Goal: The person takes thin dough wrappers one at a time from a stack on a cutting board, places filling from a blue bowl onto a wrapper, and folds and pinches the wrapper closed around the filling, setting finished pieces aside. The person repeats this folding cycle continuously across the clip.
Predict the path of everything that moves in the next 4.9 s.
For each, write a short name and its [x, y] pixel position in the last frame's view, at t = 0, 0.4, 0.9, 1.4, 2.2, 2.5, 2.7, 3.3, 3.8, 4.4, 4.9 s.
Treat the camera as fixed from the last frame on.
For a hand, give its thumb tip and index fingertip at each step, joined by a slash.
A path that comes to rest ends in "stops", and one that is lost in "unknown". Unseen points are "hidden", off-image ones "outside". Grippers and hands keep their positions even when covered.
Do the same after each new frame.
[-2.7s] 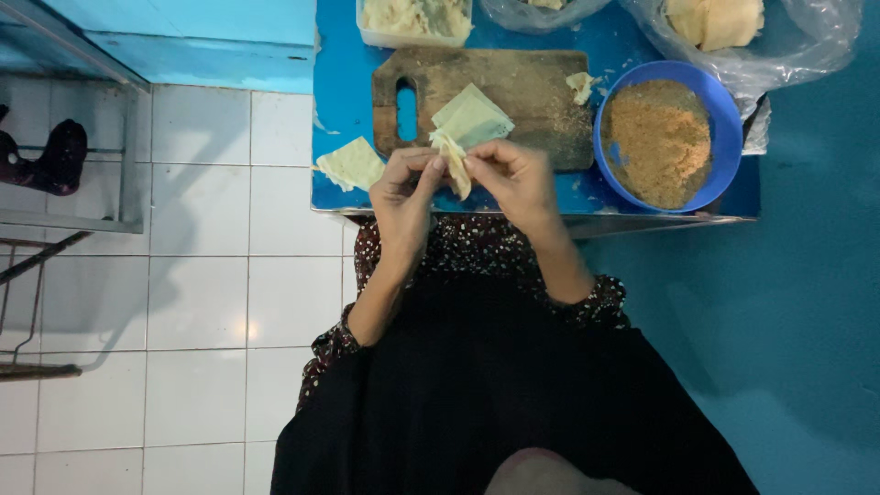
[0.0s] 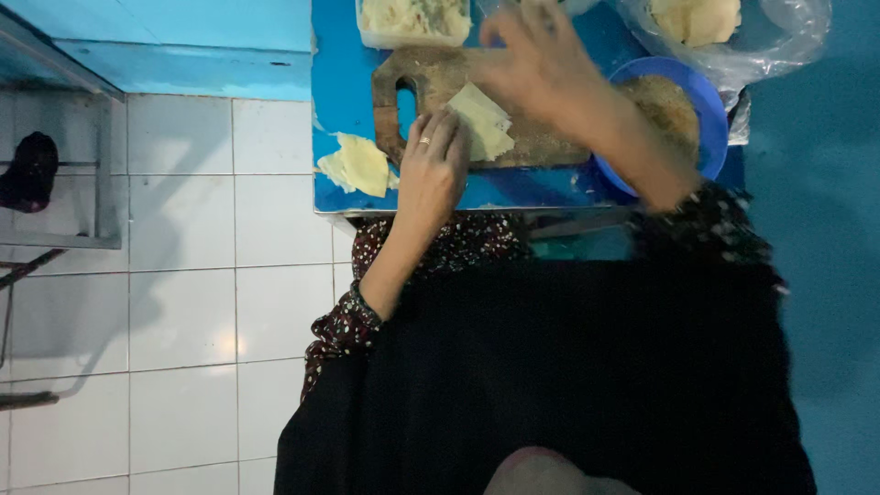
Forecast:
left hand: [459, 150]/[459, 126] [461, 153]/[459, 128] [459, 148]/[459, 125] [457, 151]/[458, 126] [413, 147]/[413, 135] [404, 165]/[397, 155] [411, 167]/[404, 156] [431, 158]/[425, 155] [444, 164]/[439, 156] [440, 162]/[432, 154] [449, 159]/[441, 151]
right hand: [488, 68]/[472, 56] [523, 108]/[466, 103] [517, 36]/[462, 16] [483, 51]/[455, 43] [601, 158]/[582, 117] [579, 161]/[579, 133] [590, 159]/[601, 137] [469, 162]/[455, 137] [509, 160]/[499, 145] [499, 151]/[507, 126] [477, 160]/[483, 139]

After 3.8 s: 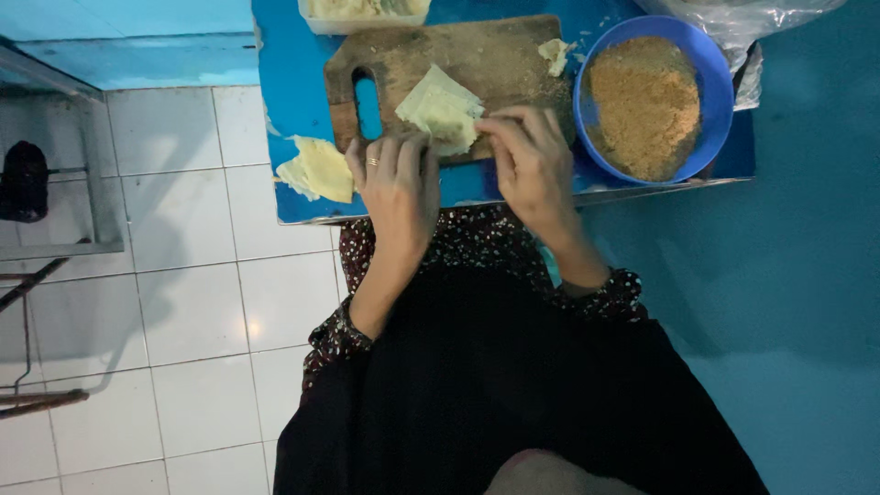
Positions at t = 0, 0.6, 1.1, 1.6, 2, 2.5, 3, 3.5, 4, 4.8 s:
thin pale dough wrapper: [447, 120] [444, 119] [439, 111] [437, 107] [439, 104] [437, 105] [436, 93] [437, 92] [440, 91] [439, 76]
left hand: [426, 148]/[420, 141] [423, 146]/[412, 139] [433, 142]/[422, 134] [431, 140]/[420, 134] [433, 126]/[416, 123] [428, 131]/[424, 124] [433, 113]/[422, 94] [433, 112]/[424, 103] [430, 107]/[420, 87] [431, 116]/[416, 78]
right hand: [496, 139]/[483, 124] [484, 129]/[490, 102] [462, 141]/[466, 118] [452, 143]/[452, 124] [451, 117]/[460, 115] [453, 134]/[455, 121] [455, 113]/[457, 106] [450, 111]/[455, 101] [453, 102]/[455, 96] [452, 58]/[462, 36]

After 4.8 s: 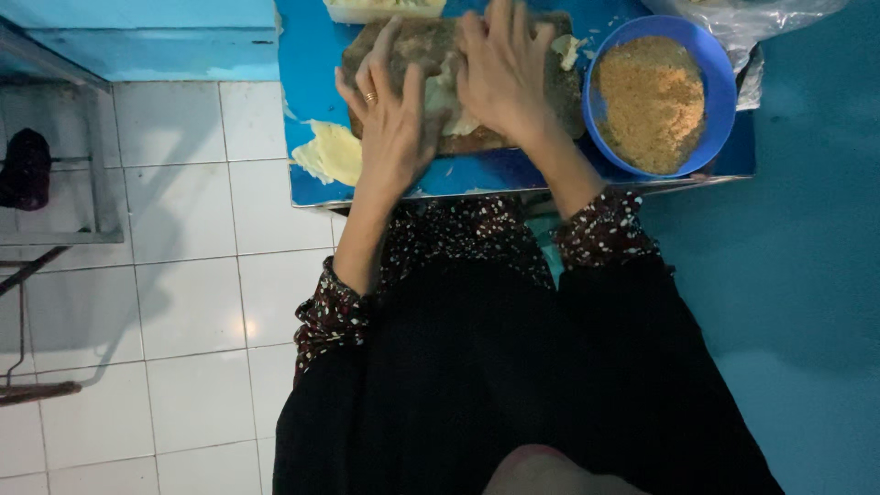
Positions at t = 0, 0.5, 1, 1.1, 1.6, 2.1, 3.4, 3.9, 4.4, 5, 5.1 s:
thin pale dough wrapper: [451, 70] [473, 39] hidden hidden hidden hidden hidden hidden hidden hidden hidden
left hand: [439, 112]/[427, 73] [446, 111]/[430, 80] [449, 116]/[446, 114] [453, 120]/[453, 106] [412, 131]/[399, 122] [427, 130]/[413, 124] [444, 120]/[438, 102] [433, 134]/[433, 122] stops

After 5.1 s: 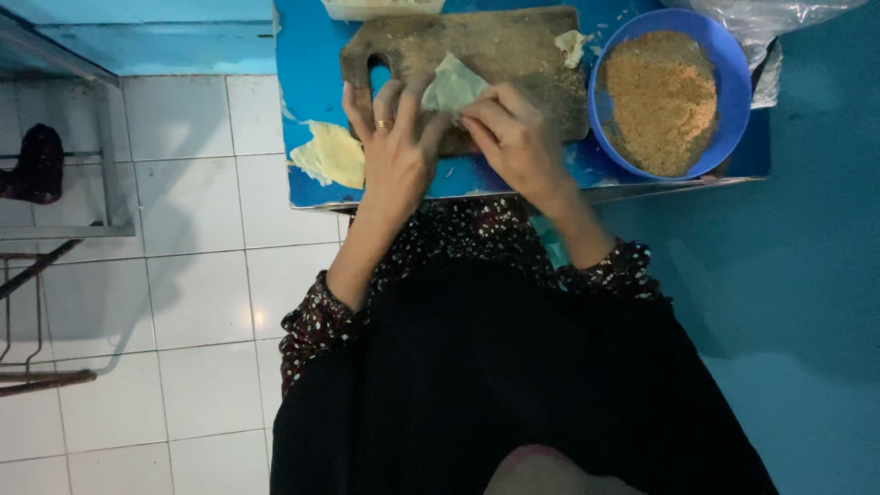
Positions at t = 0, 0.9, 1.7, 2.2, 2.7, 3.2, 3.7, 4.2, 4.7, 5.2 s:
thin pale dough wrapper: [454, 88] [447, 81] [450, 78] [447, 75] [447, 70] [451, 60] outside hidden hidden hidden
left hand: [437, 129]/[439, 115] [440, 100]/[431, 91] [443, 112]/[446, 92] [443, 103]/[443, 89] [429, 98]/[431, 76] [435, 101]/[413, 41] [437, 102]/[433, 76] [416, 106]/[405, 89] [414, 99]/[394, 88] [412, 96]/[397, 86]
right hand: [466, 125]/[470, 112] [462, 95]/[463, 87] [472, 101]/[469, 97] [462, 102]/[462, 91] [452, 89]/[461, 76] [452, 35]/[457, 7] outside unknown

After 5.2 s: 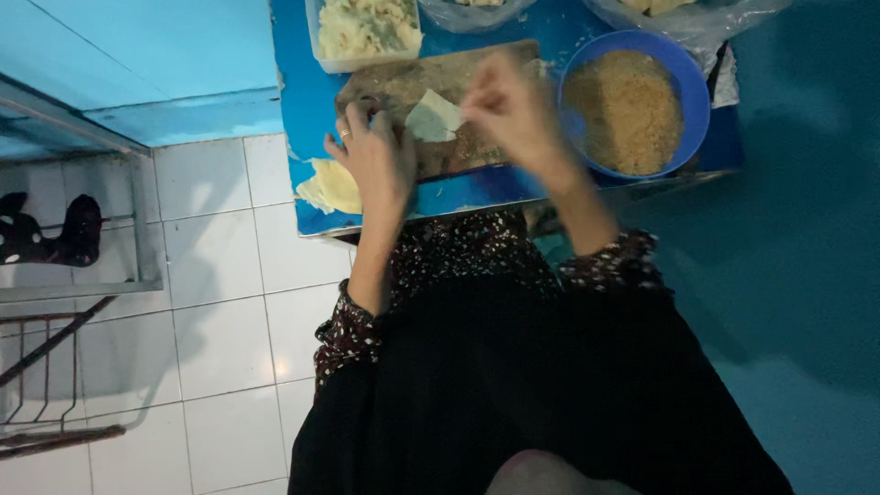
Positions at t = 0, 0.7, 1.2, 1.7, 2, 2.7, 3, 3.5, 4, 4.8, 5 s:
left hand: [407, 134]/[392, 127] [417, 120]/[412, 113] [426, 121]/[420, 104] [427, 125]/[424, 99] [428, 127]/[422, 111] [430, 128]/[426, 121] [427, 139]/[426, 131] [426, 125]/[421, 122] [429, 104]/[418, 90] [425, 111]/[429, 93] [432, 121]/[429, 110]
right hand: [472, 109]/[481, 94] [490, 124]/[466, 111] [476, 125]/[463, 110] [462, 117]/[471, 111] [455, 111]/[453, 103] [451, 116]/[447, 109] [462, 131]/[448, 113] [447, 128]/[445, 110] [433, 97]/[439, 93] [449, 106]/[454, 97] [451, 120]/[449, 111]

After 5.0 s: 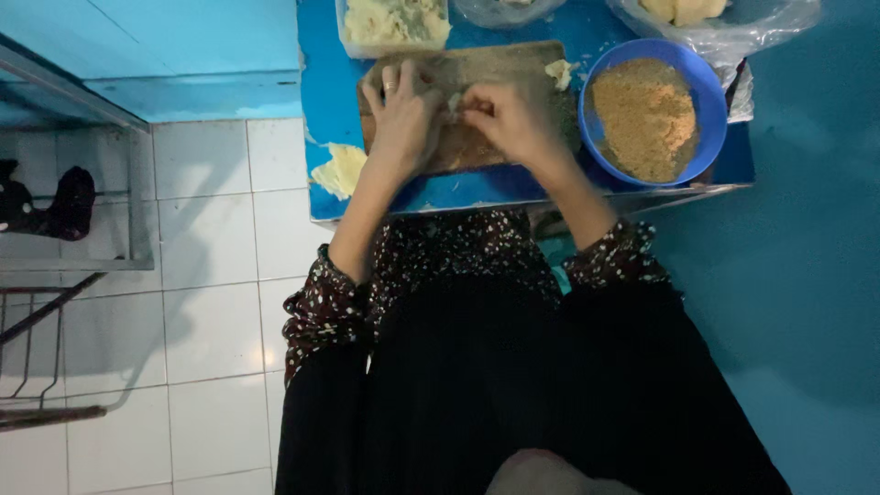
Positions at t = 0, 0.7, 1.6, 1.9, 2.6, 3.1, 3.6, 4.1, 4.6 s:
stack of yellowish dough wrappers: [340, 170] [340, 170] [340, 170] [340, 170] [351, 175] [350, 174] [331, 184] [517, 95] [437, 133]
left hand: [444, 116]/[442, 105] [439, 114]/[439, 97] [359, 137]/[350, 115] [341, 154]/[331, 138] [352, 180]/[346, 163] [312, 187]/[294, 155] [322, 190]/[272, 150] [366, 166]/[346, 141] [419, 151]/[429, 143]
right hand: [464, 117]/[462, 108] [464, 119]/[460, 111] [442, 58]/[461, 45] [461, 78]/[470, 60] unknown

